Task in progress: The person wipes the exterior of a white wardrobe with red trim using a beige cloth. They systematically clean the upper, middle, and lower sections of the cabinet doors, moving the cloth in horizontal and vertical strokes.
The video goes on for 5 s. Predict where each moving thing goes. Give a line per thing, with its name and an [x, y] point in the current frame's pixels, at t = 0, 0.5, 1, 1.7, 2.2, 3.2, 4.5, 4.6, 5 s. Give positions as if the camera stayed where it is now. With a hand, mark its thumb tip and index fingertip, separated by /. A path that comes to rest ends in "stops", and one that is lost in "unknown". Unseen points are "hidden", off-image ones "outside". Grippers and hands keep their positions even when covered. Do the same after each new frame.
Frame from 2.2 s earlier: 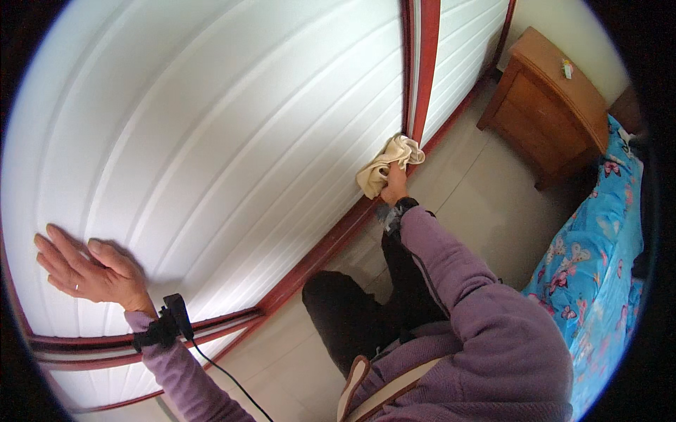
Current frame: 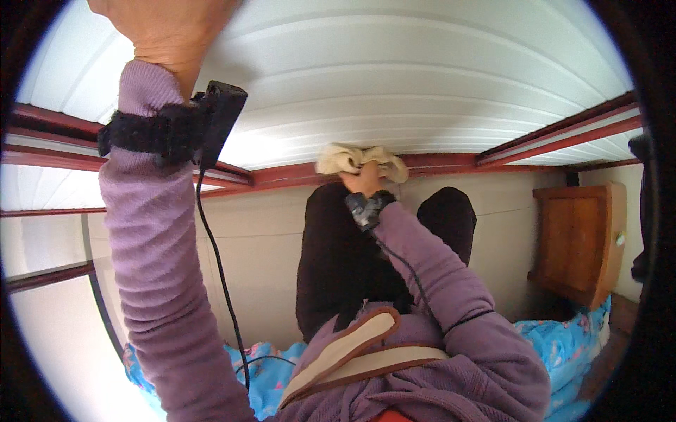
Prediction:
beige cloth with grey stripes: [359, 160] [319, 160] [533, 107] [386, 140] [548, 30] hidden hidden hidden hidden
right hand: [339, 165]/[348, 164] [299, 173]/[315, 150] [528, 100]/[535, 98] [402, 150]/[386, 142] [543, 61]/[577, 44] unknown

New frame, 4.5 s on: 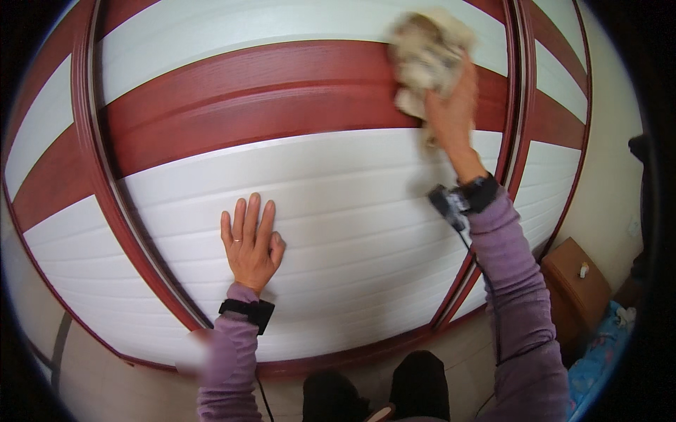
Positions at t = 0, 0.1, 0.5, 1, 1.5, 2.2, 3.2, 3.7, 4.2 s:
beige cloth with grey stripes: [430, 61] [313, 67] [213, 195] [239, 194] [162, 146] [185, 250] [188, 52] [272, 53] [360, 70]
left hand: [268, 233]/[271, 203] [268, 234]/[270, 206] [273, 262]/[269, 246] [288, 218]/[254, 176] [181, 160]/[143, 131] [204, 262]/[176, 241] [203, 50]/[175, 18] unknown
right hand: [421, 92]/[453, 55] [326, 106]/[339, 52] [241, 195]/[213, 171] [364, 157]/[352, 117] [412, 134]/[408, 106] [481, 181]/[488, 160] [495, 193]/[501, 170] [504, 243]/[504, 220] unknown

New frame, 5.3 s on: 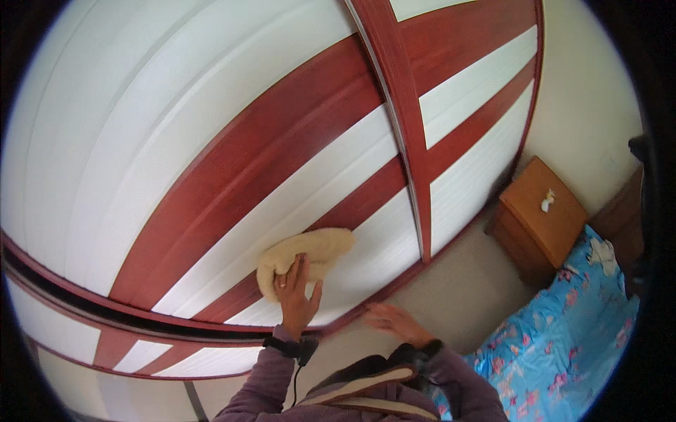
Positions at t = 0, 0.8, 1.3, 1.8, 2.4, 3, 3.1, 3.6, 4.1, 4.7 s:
beige cloth with grey stripes: [298, 256] [389, 165] [220, 277] [225, 289] [103, 256] [241, 39] [272, 5] [115, 37] [50, 236] hidden
white sliding wardrobe door with red trim: [227, 174] [257, 206] [247, 203] [263, 202] [271, 118] [245, 151] [242, 147] [229, 129] [238, 102] [197, 86]
left hand: [318, 283]/[305, 258] [194, 311]/[167, 299] [181, 324]/[165, 300] [136, 313]/[142, 297] [165, 303]/[168, 290] [149, 287]/[148, 283] [147, 287]/[149, 283] [152, 288]/[150, 279] [150, 286]/[147, 278] [139, 292]/[140, 285]
right hand: [391, 317]/[378, 308] [372, 157]/[399, 148] [223, 306]/[206, 299] [231, 313]/[216, 309] [126, 286]/[115, 283] [226, 97]/[250, 41] [256, 47]/outside [133, 90]/[118, 39] [71, 267]/[58, 268] unknown

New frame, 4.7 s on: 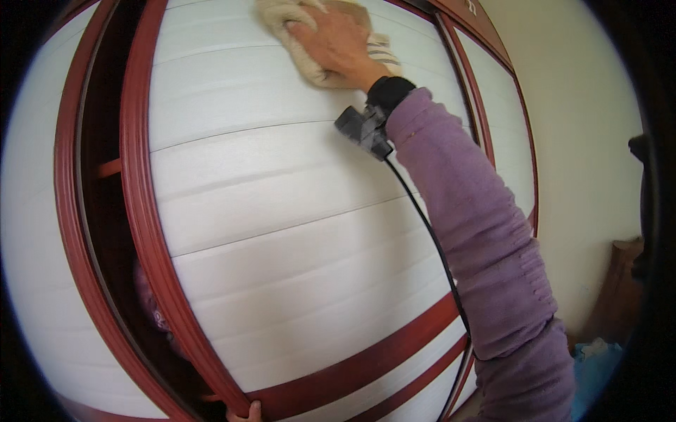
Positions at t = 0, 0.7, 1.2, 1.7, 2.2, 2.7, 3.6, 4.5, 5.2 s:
beige cloth with grey stripes: [322, 40] [209, 33] [320, 173] [403, 287] [436, 334] [432, 349] [430, 355] [430, 361] [469, 293]
white sliding wardrobe door with red trim: [312, 253] [283, 252] [276, 293] [325, 322] [282, 365] [280, 347] [294, 353] [507, 144] [507, 144]
left hand: [253, 399]/[243, 393] [259, 398]/[249, 396] [201, 408]/[193, 407] [171, 400]/[166, 399] [183, 396]/[172, 393] [188, 390]/[164, 376] [189, 391]/[157, 373] [304, 345]/[296, 330] [442, 293]/[436, 281]
right hand: [289, 27]/[302, 6] [173, 26]/outside [339, 42]/[366, 49] [404, 147]/[418, 134] [418, 346]/[439, 330] [423, 348]/[438, 338] [420, 354]/[434, 346] [424, 368]/[431, 356] [464, 314]/[471, 289]

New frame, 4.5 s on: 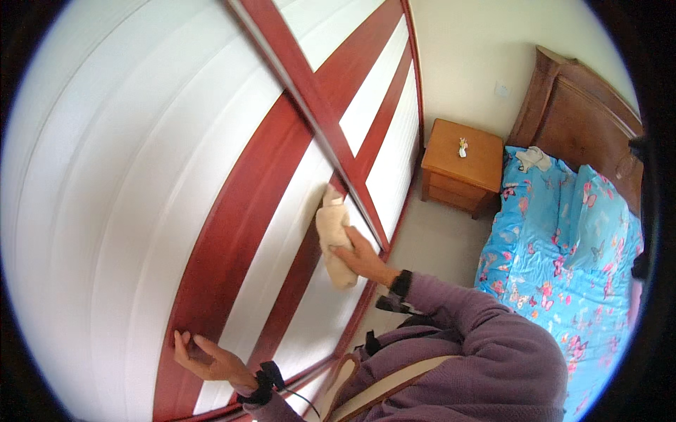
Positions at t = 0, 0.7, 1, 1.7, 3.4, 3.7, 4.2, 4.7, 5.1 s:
beige cloth with grey stripes: [336, 234] [343, 137] [352, 129] [382, 81] outside outside [379, 17] outside outside
left hand: [192, 338]/[175, 332] [296, 167]/[282, 150] [303, 139]/[279, 141] [322, 166]/[297, 160] [305, 85]/[272, 121] [317, 43]/[283, 63] [344, 63]/[316, 77] [319, 91]/[296, 103] [318, 95]/[292, 114]
right hand: [333, 247]/[336, 227] [349, 166]/[343, 132] [348, 160]/[348, 128] [380, 99]/[382, 76] outside [394, 2]/outside [383, 31]/[377, 13] [368, 10]/outside outside

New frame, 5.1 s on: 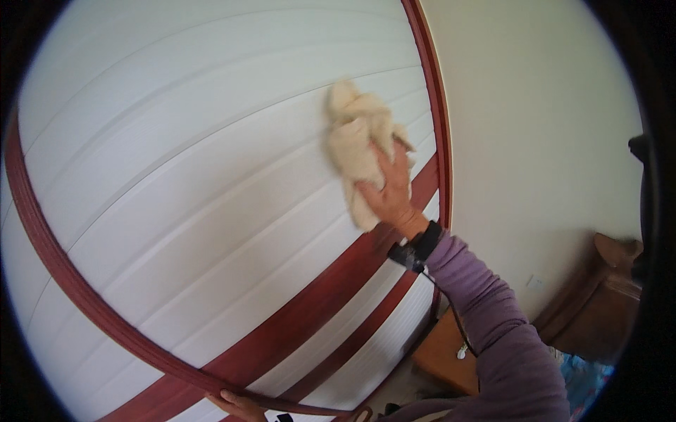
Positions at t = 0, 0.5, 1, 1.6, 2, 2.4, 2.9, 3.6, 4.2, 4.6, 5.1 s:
beige cloth with grey stripes: [364, 148] [431, 140] [430, 144] [379, 133] [217, 237] [132, 282] [119, 66] [288, 2] [292, 20] [306, 21] [238, 18]
left hand: [223, 387]/[208, 382] [223, 398]/[206, 399] [205, 364]/[180, 363] [202, 354]/[171, 357] [200, 348]/[171, 348] [203, 354]/[174, 353] [205, 359]/[174, 357] [176, 359]/[156, 368] [105, 364]/[96, 371] [96, 335]/[84, 343] [102, 311]/[83, 310]
right hand: [353, 184]/[364, 140] [424, 141]/[434, 129] [427, 137]/[430, 124] [365, 133]/[376, 111] [246, 272]/[209, 254] [146, 302]/[120, 297] [85, 96]/[84, 50] outside [275, 10]/[293, 4] [281, 9]/[309, 4] [210, 18]/outside

